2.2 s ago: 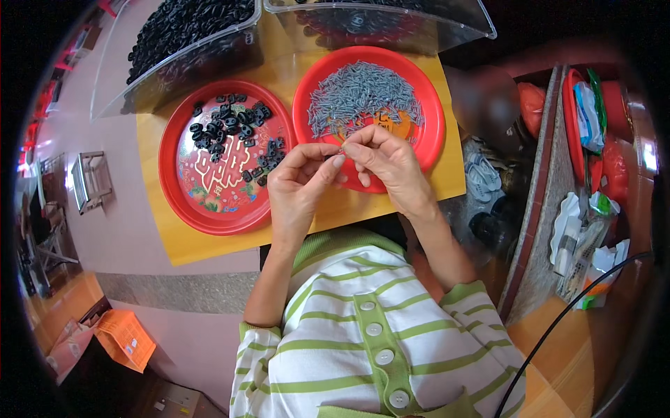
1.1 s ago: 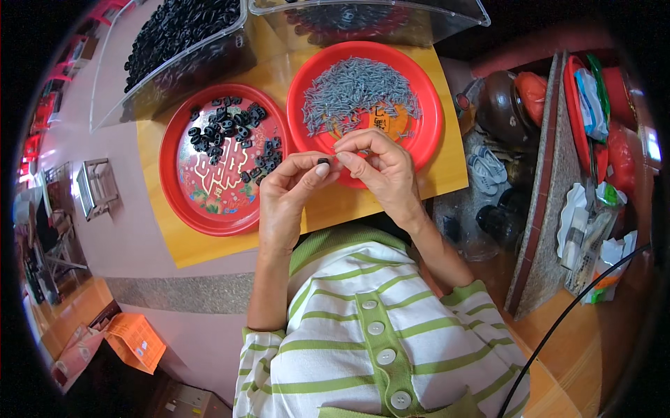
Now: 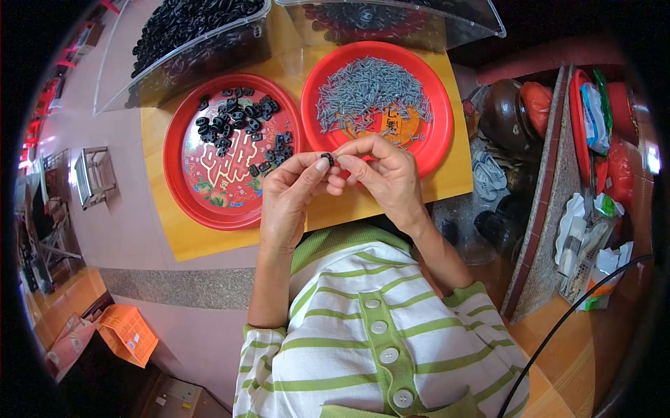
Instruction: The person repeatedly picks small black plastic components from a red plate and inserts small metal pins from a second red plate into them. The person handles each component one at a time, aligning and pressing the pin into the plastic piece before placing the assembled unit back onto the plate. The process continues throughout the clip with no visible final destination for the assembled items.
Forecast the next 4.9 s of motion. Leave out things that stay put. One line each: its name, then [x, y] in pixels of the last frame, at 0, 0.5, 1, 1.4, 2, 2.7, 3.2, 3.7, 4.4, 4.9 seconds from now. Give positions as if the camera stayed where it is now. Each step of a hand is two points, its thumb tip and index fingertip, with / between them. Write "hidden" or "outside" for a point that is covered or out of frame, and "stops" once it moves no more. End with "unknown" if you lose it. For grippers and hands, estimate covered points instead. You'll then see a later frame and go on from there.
small black plastic buckle piece: [327, 158] [327, 159] [333, 151] [325, 151] [322, 150] [320, 151] [315, 149] [313, 152] [290, 148] [275, 154]
left hand: [321, 161]/[331, 159] [323, 163]/[332, 161] [325, 156]/[338, 151] [321, 157]/[330, 148] [317, 156]/[326, 149] [317, 157]/[326, 149] [311, 156]/[320, 147] [307, 158]/[316, 149] [284, 156]/[293, 146] [271, 162]/[274, 148]
right hand: [347, 158]/[343, 155] [345, 160]/[343, 155] [347, 152]/[346, 147] [345, 155]/[347, 147] [342, 153]/[344, 149] [338, 152]/[340, 149] [332, 150]/[330, 150] [331, 155]/[329, 151] [306, 153]/[304, 149] [288, 151]/[292, 152]

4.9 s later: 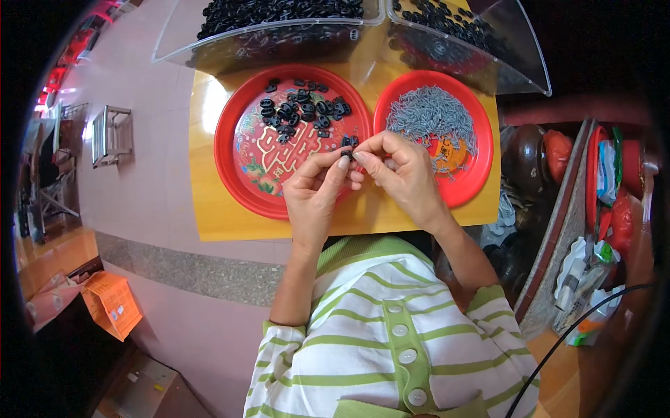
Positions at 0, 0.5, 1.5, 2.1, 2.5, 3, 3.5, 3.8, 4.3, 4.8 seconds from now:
small black plastic buckle piece: [347, 155] [327, 154] [300, 159] [336, 151] [360, 158] [367, 157] [362, 154] [364, 153] [365, 158] [372, 160]
black oval plastic cap: hidden hidden [325, 125] [363, 144] [385, 144] [384, 146] [370, 149] [370, 147] [368, 154] [374, 158]
left hand: [341, 161]/[346, 149] [323, 161]/[330, 153] [296, 163]/[302, 156] [333, 155]/[341, 149] [353, 161]/[360, 155] [361, 162]/[366, 155] [358, 160]/[361, 152] [361, 158]/[364, 152] [362, 164]/[368, 160] [369, 166]/[375, 164]
right hand: [362, 156]/[364, 157] [336, 153]/[339, 155] [331, 126]/[326, 115] [371, 149]/[363, 133] [394, 149]/[390, 135] [399, 146]/[392, 141] [387, 150]/[386, 145] [385, 149]/[379, 139] [382, 158]/[376, 151] [385, 162]/[382, 155]

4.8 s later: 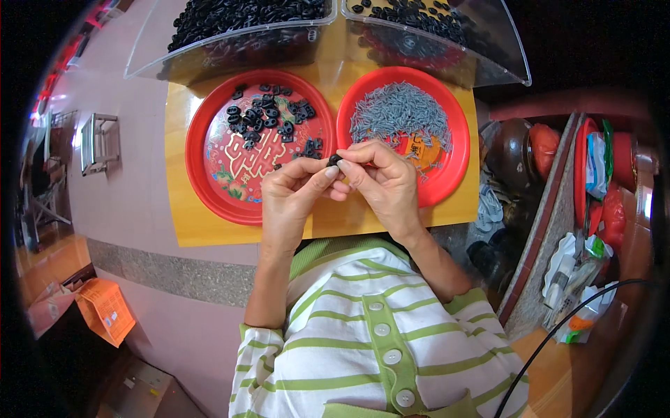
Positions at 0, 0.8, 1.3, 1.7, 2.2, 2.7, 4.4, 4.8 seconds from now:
small black plastic buckle piece: [333, 162] [335, 162] [338, 172] [337, 180] [336, 160] hidden hidden hidden
black oval plastic cap: [335, 160] [338, 161] [338, 172] [337, 180] [337, 160] hidden hidden hidden
small black plastic buckle piece: hidden hidden hidden hidden hidden hidden [313, 167] [336, 172]
left hand: [330, 167]/[337, 166] [322, 164]/[328, 167] [330, 176]/[327, 159] [328, 188]/[322, 174] [307, 164]/[311, 146] [280, 144]/[277, 134] [308, 173]/[313, 165] [331, 176]/[338, 171]
right hand: [347, 163]/[344, 156] [340, 176]/[346, 154] [344, 187]/[348, 165] [341, 195]/[343, 170] [341, 174]/[344, 153] [489, 45]/[496, 28] [376, 169]/[377, 163] [359, 177]/[355, 170]

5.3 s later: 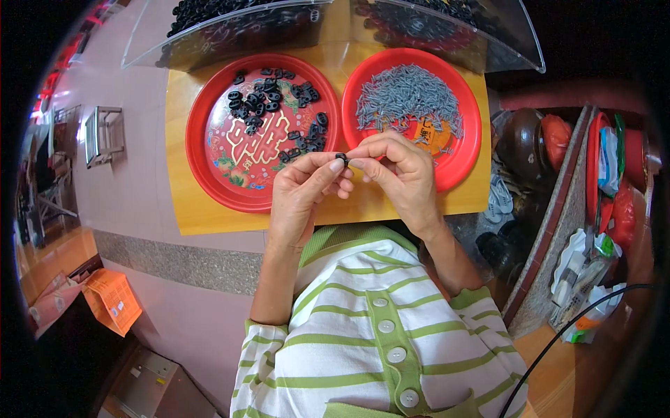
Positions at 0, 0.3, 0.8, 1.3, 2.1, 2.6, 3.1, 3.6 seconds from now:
small black plastic buckle piece: [341, 158] [338, 159] [343, 163] [318, 157] [324, 155] [322, 145] stops
left hand: [334, 162]/[343, 160] [335, 164]/[344, 164] [335, 165]/[345, 163] [314, 162]/[322, 159] [319, 159]/[325, 156] [316, 150]/[321, 146] stops
right hand: [359, 163]/[359, 157] [354, 166]/[354, 158] [360, 164]/[360, 157] [339, 151]/[336, 146] [327, 121]/[324, 115] [350, 134]/[346, 126] [355, 140]/[348, 133] [346, 144]/[340, 128]

